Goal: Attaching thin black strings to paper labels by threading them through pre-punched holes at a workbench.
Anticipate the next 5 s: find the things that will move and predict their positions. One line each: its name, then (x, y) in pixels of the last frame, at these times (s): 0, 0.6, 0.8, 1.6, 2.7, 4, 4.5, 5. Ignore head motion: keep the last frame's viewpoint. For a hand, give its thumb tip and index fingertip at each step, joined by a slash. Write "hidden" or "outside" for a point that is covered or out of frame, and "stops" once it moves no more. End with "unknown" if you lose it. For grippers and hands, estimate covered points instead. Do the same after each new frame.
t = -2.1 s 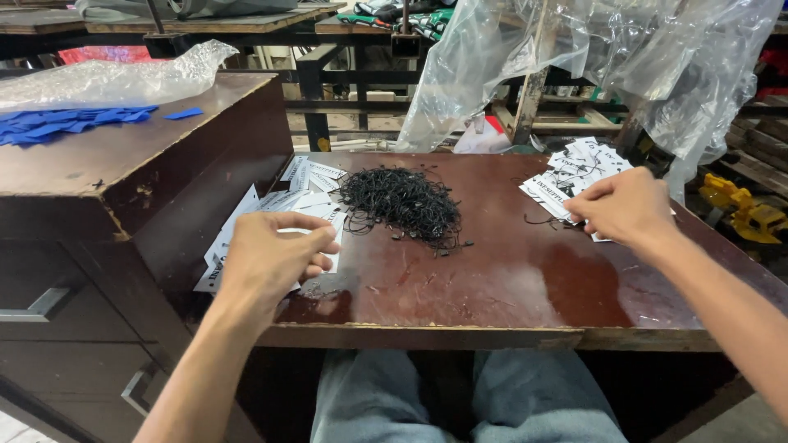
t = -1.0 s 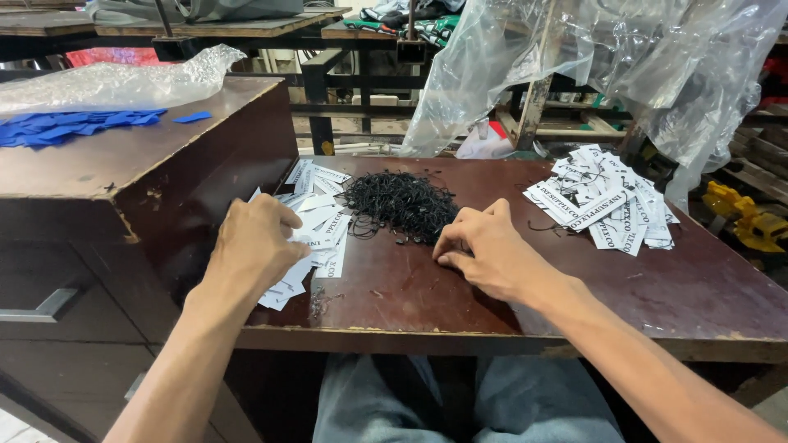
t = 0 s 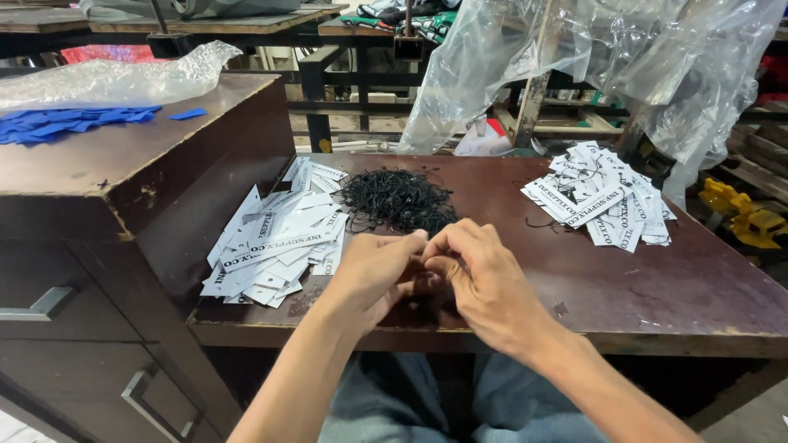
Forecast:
thin black string: hidden (418, 251) (411, 254) hidden hidden hidden (388, 281) (377, 259)
left hand: (427, 238)/(435, 252) (424, 219)/(417, 209) (411, 210)/(405, 209) (370, 242)/(378, 239) (357, 235)/(354, 253) (370, 247)/(369, 262) (342, 251)/(354, 272) (312, 234)/(316, 236)
right hand: (424, 257)/(430, 268) (424, 266)/(423, 276) (423, 270)/(423, 280) (410, 245)/(412, 248) (434, 234)/(439, 241) (406, 229)/(408, 240) (396, 256)/(405, 264) (440, 226)/(441, 232)

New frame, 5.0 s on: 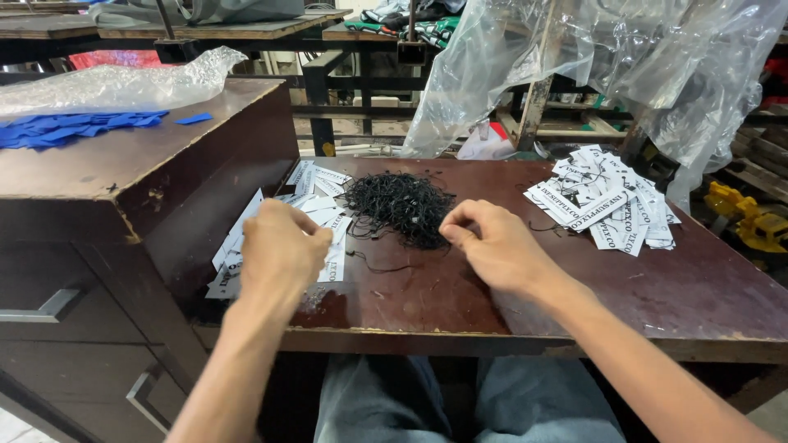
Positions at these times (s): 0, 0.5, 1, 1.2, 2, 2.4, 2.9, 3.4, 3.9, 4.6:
white printed paper label: hidden hidden hidden (324, 230) (424, 248) (425, 251) (423, 262) (415, 285) (410, 259) (392, 249)
thin black string: (379, 267) (379, 267) (403, 267) (398, 262) (440, 265) hidden hidden hidden (421, 246) (440, 237)
left hand: (316, 238)/(320, 240) (303, 252)/(301, 226) (314, 240)/(300, 219) (337, 235)/(314, 218) (429, 259)/(412, 242) (421, 266)/(422, 254) (431, 280)/(433, 261) (419, 261)/(413, 247) (398, 243)/(391, 240) (374, 240)/(371, 235)
right hand: (443, 230)/(444, 236) (470, 235)/(464, 241) (457, 258)/(455, 246) (450, 262)/(450, 242) (439, 246)/(440, 232) (443, 243)/(441, 233) (421, 249)/(431, 240) (415, 243)/(421, 236) (435, 237)/(439, 234) (470, 223)/(471, 221)

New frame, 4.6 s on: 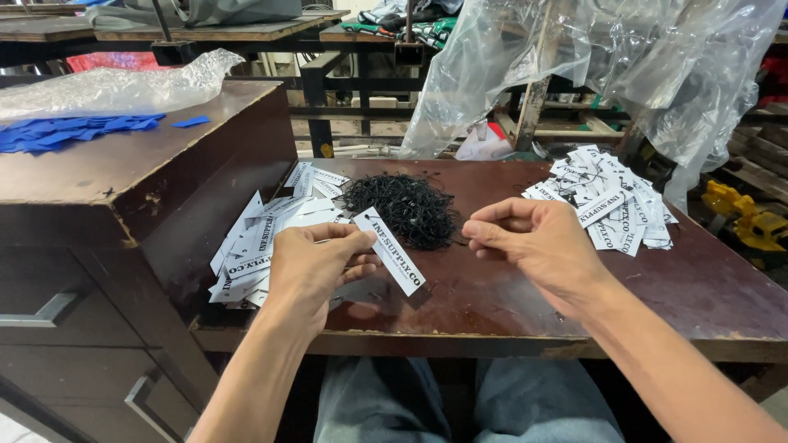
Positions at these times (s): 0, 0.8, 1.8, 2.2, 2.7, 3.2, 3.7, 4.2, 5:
white printed paper label: (389, 251) (384, 250) (500, 192) (584, 217) (599, 208) stops
thin black string: (437, 239) (471, 230) hidden hidden hidden hidden hidden hidden hidden
left hand: (372, 242)/(368, 237) (370, 233)/(362, 239) (401, 225)/(396, 227) (389, 233)/(388, 237) (309, 243)/(313, 235) (344, 248)/(349, 242) (407, 241)/(414, 258) (420, 247)/(421, 249) (429, 282)/(440, 281)
right hand: (468, 224)/(469, 222) (519, 236)/(519, 228) (531, 223)/(527, 222) (583, 201)/(596, 222) (503, 251)/(507, 249) (458, 243)/(459, 243) (444, 243)/(446, 248) (430, 250)/(426, 256) (468, 213)/(465, 209)

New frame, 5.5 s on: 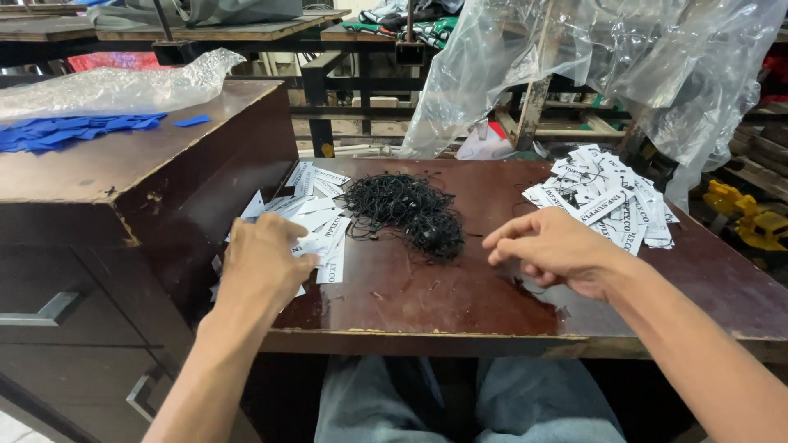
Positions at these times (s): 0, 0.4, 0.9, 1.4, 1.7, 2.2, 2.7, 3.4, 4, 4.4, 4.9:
white printed paper label: hidden hidden hidden hidden hidden hidden (343, 245) (380, 285) (385, 289) (391, 293) (422, 297)
thin black string: hidden (554, 290) (523, 286) (486, 264) (482, 264) (489, 283) (480, 291) hidden hidden hidden hidden
left hand: (310, 260)/(302, 235) (308, 257)/(309, 233) (451, 253)/(459, 232) (357, 240)/(356, 221) (310, 266)/(308, 236) (320, 259)/(322, 231) (349, 256)/(341, 224) (415, 270)/(388, 242) (418, 273)/(392, 247) (422, 278)/(399, 251) (445, 280)/(429, 259)
right hand: (499, 256)/(485, 251) (500, 261)/(493, 263) (464, 235)/(463, 241) (486, 254)/(487, 254) (487, 259)/(483, 260) (502, 287)/(492, 280) (480, 287)/(476, 289) (464, 282)/(472, 289) (458, 279)/(453, 285) (453, 291)/(453, 296) (450, 262)/(446, 275)

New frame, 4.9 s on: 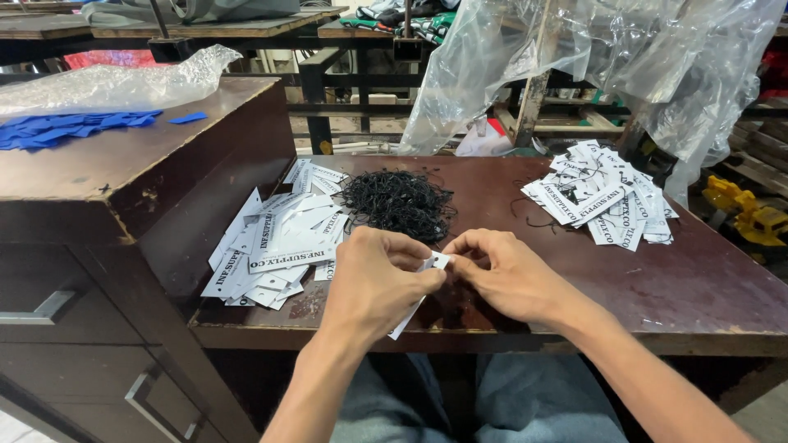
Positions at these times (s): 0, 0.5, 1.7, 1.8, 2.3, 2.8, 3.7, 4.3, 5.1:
white printed paper label: (420, 293) (426, 291) (427, 296) (427, 298) (432, 301) (447, 288) (440, 274) (432, 252) (406, 241)
left hand: (443, 276)/(427, 255) (448, 273)/(440, 253) (451, 269)/(453, 260) (449, 273)/(452, 261) (443, 269)/(438, 250) (430, 252)/(425, 244) (416, 249)/(411, 236) (394, 248)/(396, 241) (372, 243)/(369, 238)
right hand: (448, 258)/(445, 271) (447, 256)/(441, 273) (444, 253)/(442, 248) (443, 255)/(444, 244) (438, 258)/(442, 245) (437, 257)/(444, 254) (449, 252)/(455, 257) (474, 244)/(479, 248) (504, 238)/(507, 244)

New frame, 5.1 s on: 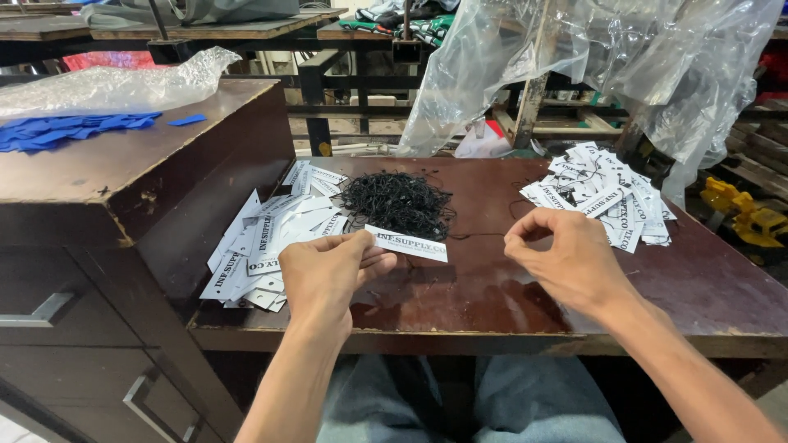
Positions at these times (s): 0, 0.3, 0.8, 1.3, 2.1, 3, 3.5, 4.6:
white printed paper label: (406, 244) (404, 242) (434, 239) (534, 197) (570, 194) stops
white printed paper label: hidden hidden hidden hidden hidden (317, 255) (392, 267) (426, 278)
thin black string: (538, 227) (538, 227) (538, 227) (538, 227) (513, 224) (456, 238) (455, 249) (473, 272)
left hand: (372, 246)/(369, 241) (368, 243)/(366, 240) (399, 234)/(392, 233) (403, 242)/(398, 245) (327, 257)/(326, 244) (304, 267)/(312, 248) (407, 259)/(408, 250) (432, 259)/(441, 264)
right hand: (504, 241)/(507, 246) (513, 250)/(516, 253) (471, 251)/(468, 241) (560, 212)/(558, 204) (537, 217)/(541, 217) (469, 236)/(463, 240) (460, 246)/(453, 237) (464, 259)/(442, 237)

